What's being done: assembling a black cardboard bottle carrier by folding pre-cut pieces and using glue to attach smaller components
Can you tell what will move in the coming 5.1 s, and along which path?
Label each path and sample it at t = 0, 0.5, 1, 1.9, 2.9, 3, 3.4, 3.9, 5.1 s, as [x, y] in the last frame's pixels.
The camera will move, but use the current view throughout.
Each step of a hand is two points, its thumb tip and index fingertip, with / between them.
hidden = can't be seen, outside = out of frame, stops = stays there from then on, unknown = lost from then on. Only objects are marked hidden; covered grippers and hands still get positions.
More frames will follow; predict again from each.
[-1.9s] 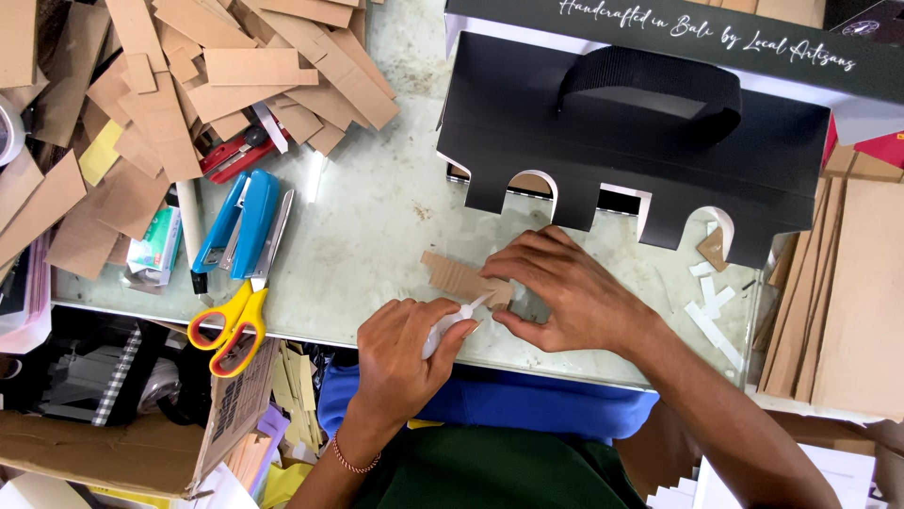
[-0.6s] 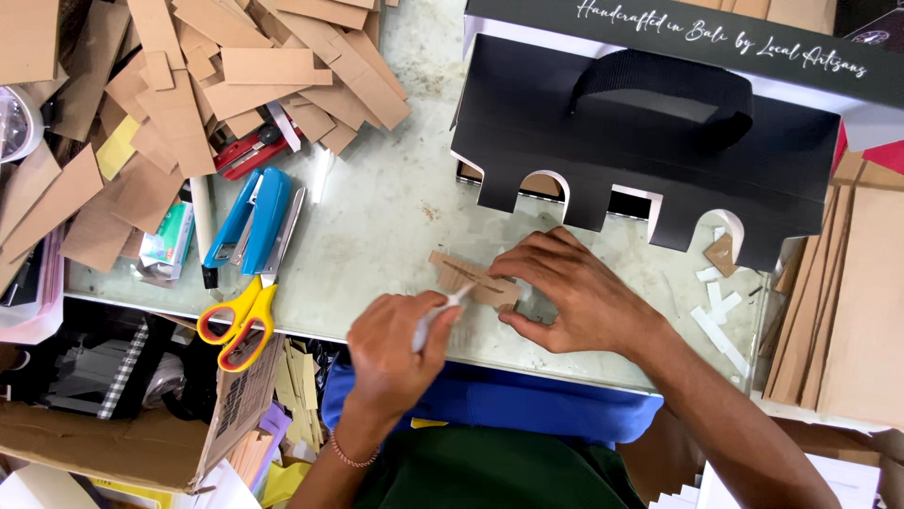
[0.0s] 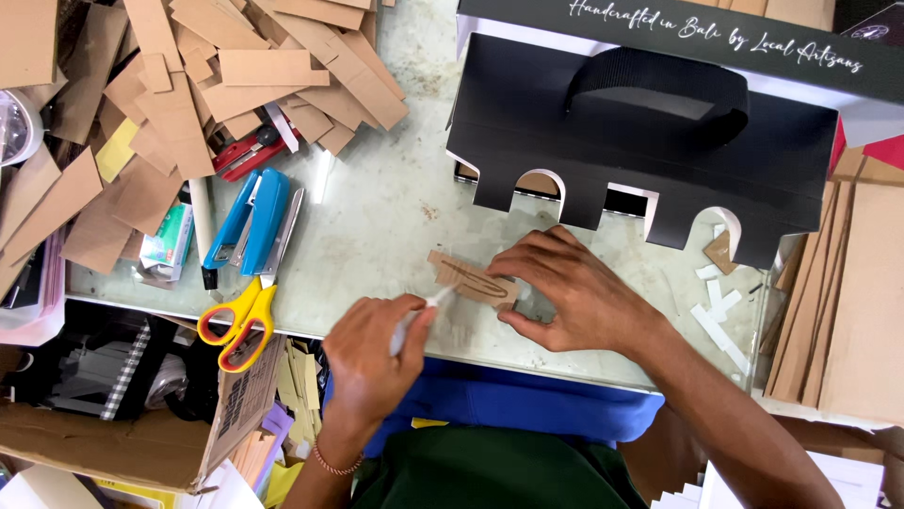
small white glue bottle: [408, 325] [447, 329] [431, 332] [407, 312] [312, 273] stops
notched brown cardboard strip: [473, 280] [473, 281] [472, 281] [471, 283] [420, 300] [420, 300] [420, 300] [420, 300] hidden
notched brown cardboard strip: [270, 66] [270, 66] [270, 66] [270, 66] [270, 66] [270, 66] [273, 91] [443, 324] [458, 281]
left hand: [433, 311]/[425, 307] [472, 313]/[461, 312] [455, 314]/[451, 312] [432, 295]/[427, 295] [309, 282]/[290, 258] [313, 281]/[286, 252] [307, 351]/[241, 332] [422, 325]/[431, 314] [391, 290]/[394, 267]
right hand: [494, 313]/[490, 272] [493, 314]/[487, 273] [494, 311]/[484, 275] [496, 310]/[481, 276] [318, 101]/[311, 62] [293, 93]/[280, 46] [288, 134]/[266, 108] [464, 319]/[428, 310] [470, 304]/[468, 290]

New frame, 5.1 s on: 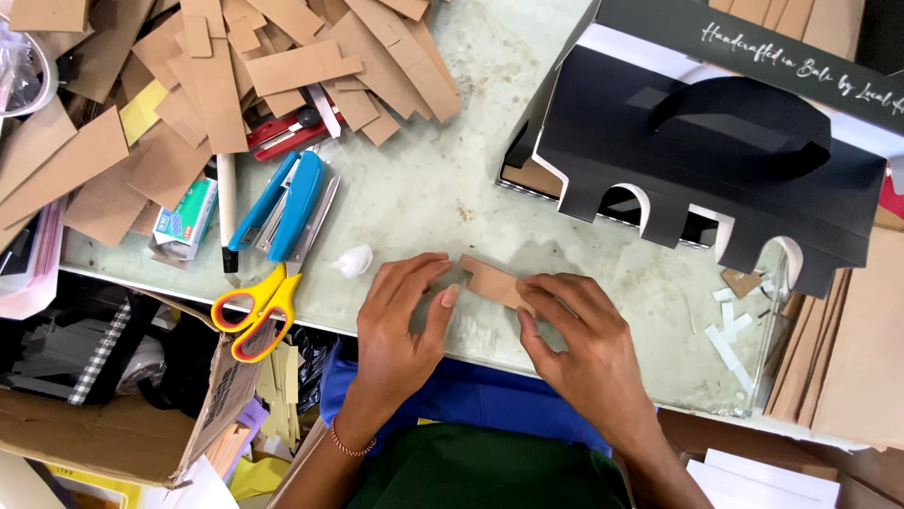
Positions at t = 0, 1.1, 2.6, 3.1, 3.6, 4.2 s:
notched brown cardboard strip: [497, 284] [500, 299] [507, 342] [508, 351] [497, 338] [503, 346]
left hand: [451, 289]/[450, 266] [453, 289]/[453, 261] [498, 382]/[492, 316] [508, 393]/[496, 330] [497, 367]/[480, 315] [517, 355]/[506, 345]
right hand: [521, 308]/[521, 295] [519, 317]/[519, 310] [532, 369]/[544, 361] [534, 375]/[539, 369] [546, 365]/[541, 361] [543, 368]/[534, 350]

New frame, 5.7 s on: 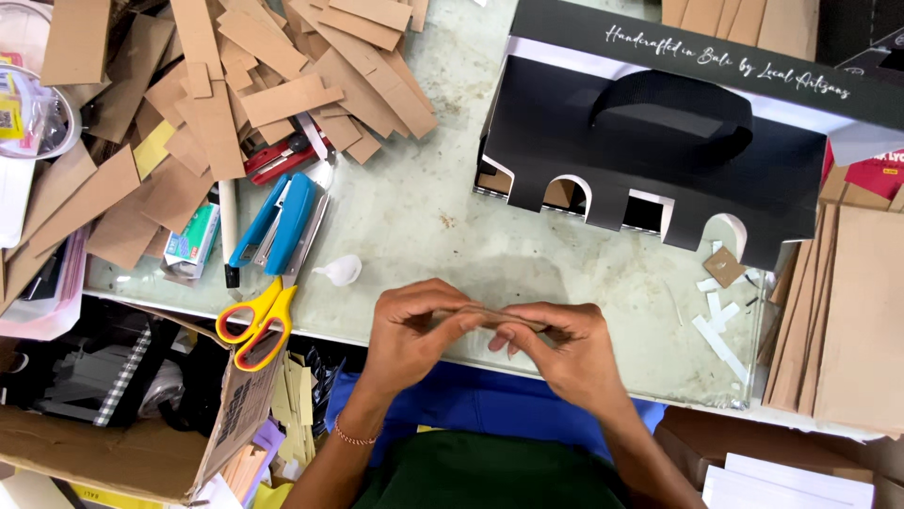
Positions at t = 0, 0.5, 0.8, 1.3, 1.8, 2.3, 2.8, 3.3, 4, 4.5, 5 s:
small white glue bottle: [342, 270] [342, 270] [342, 270] [342, 270] [342, 270] [342, 270] [342, 270] [338, 268] [433, 347] [449, 340] [449, 342]
notched brown cardboard strip: [489, 315] [493, 308] [492, 313] [490, 304] [480, 289] [497, 294] [494, 291] [494, 291] [494, 291] [497, 298] [498, 299]
notched brown cardboard strip: [288, 100] [288, 100] [288, 100] [288, 100] [288, 100] [281, 104] [383, 198] [468, 254] [477, 249] stops
left hand: [480, 317]/[478, 314] [469, 310]/[470, 297] [479, 319]/[478, 295] [482, 327]/[470, 289] [466, 296]/[454, 282] [464, 307]/[453, 287] [430, 341]/[395, 343] [362, 266]/[333, 248] [464, 337]/[449, 324] [480, 332]/[463, 316] [480, 328]/[463, 318]
right hand: [496, 328]/[489, 321] [521, 318]/[512, 303] [523, 320]/[513, 306] [503, 317]/[499, 290] [473, 284]/[462, 275] [302, 117]/[275, 77] [402, 221]/[393, 197] [500, 256]/[505, 255] [511, 300]/[510, 279] [532, 296]/[518, 298] [528, 298]/[518, 298]

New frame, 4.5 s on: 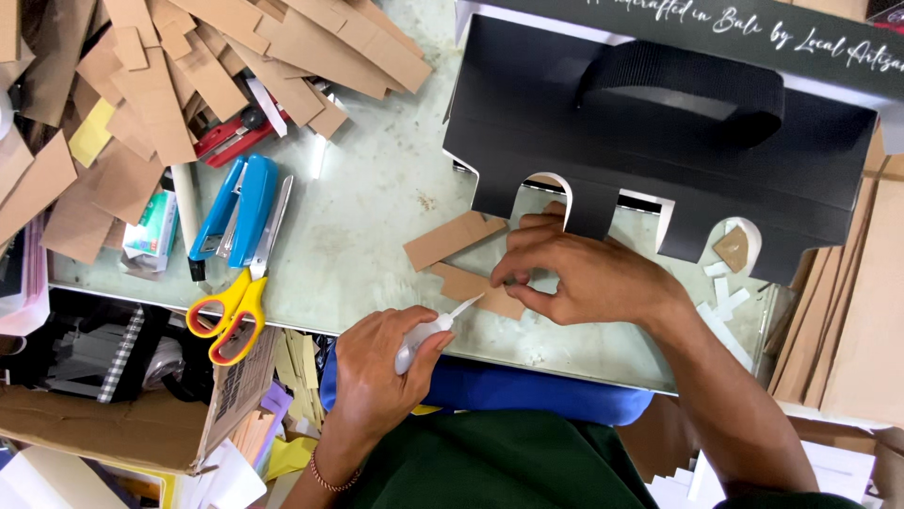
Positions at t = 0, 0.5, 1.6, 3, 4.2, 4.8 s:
small white glue bottle: [424, 336] [424, 339] [410, 331] [424, 331] [427, 337] [376, 348]
left hand: [451, 335]/[433, 318] [452, 332]/[433, 320] [443, 342]/[408, 323] [452, 323]/[411, 356] [453, 335]/[419, 358] [389, 349]/[354, 384]
right hand: [511, 291]/[497, 292] [507, 293]/[497, 293] [508, 291]/[504, 293] [509, 293]/[502, 293] [504, 301]/[508, 290] [499, 326]/[501, 294]

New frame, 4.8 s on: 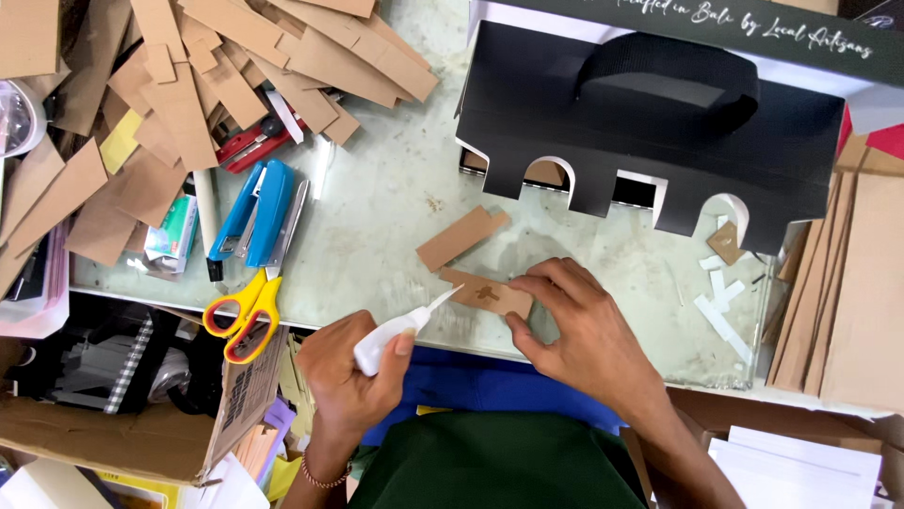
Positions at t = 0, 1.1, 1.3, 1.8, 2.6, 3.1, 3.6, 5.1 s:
small white glue bottle: [391, 338] [464, 350] [452, 356] [419, 337] [430, 333] [431, 340] [450, 351] [315, 272]
notched brown cardboard strip: [486, 294] [478, 292] [479, 291] [494, 289] [491, 292] [490, 291] [487, 291] [467, 295]
notched brown cardboard strip: [460, 238] [460, 238] [460, 238] [460, 238] [460, 238] [460, 238] [460, 238] [509, 266]
left hand: [408, 331]/[373, 367] [483, 353]/[441, 372] [475, 355]/[431, 375] [438, 331]/[400, 362] [447, 328]/[420, 352] [447, 334]/[416, 361] [466, 345]/[432, 370] [340, 334]/[286, 310]
right hand: [509, 315]/[510, 284] [508, 307]/[521, 283] [507, 307]/[521, 281] [512, 307]/[528, 283] [513, 311]/[522, 286] [511, 311]/[521, 285] [508, 315]/[516, 284] [514, 321]/[531, 280]

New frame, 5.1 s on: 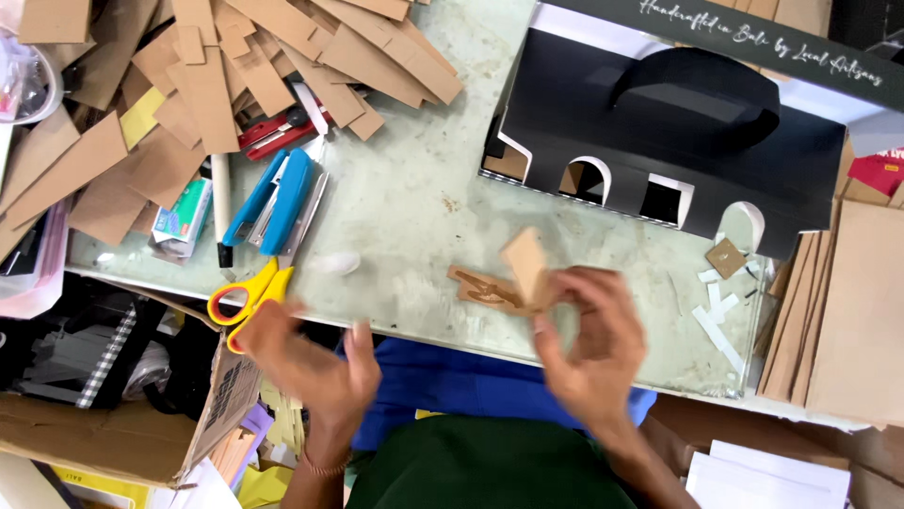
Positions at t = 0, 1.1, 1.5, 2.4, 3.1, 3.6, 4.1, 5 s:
notched brown cardboard strip: [527, 266] [495, 292] [486, 288] [484, 289] [485, 291] [491, 301] [496, 304] [503, 352]
left hand: [363, 322]/[310, 295] [429, 268]/[439, 240] [432, 282]/[447, 255] [434, 282]/[447, 256] [437, 288]/[446, 259] [448, 302]/[459, 285] [452, 301]/[465, 296] [464, 377]/[534, 306]
right hand: [533, 317]/[553, 278] [506, 313]/[509, 297] [503, 305]/[499, 294] [500, 304]/[498, 294] [503, 306]/[500, 295] [511, 311]/[504, 304] [516, 312]/[508, 307] [521, 366]/[528, 345]

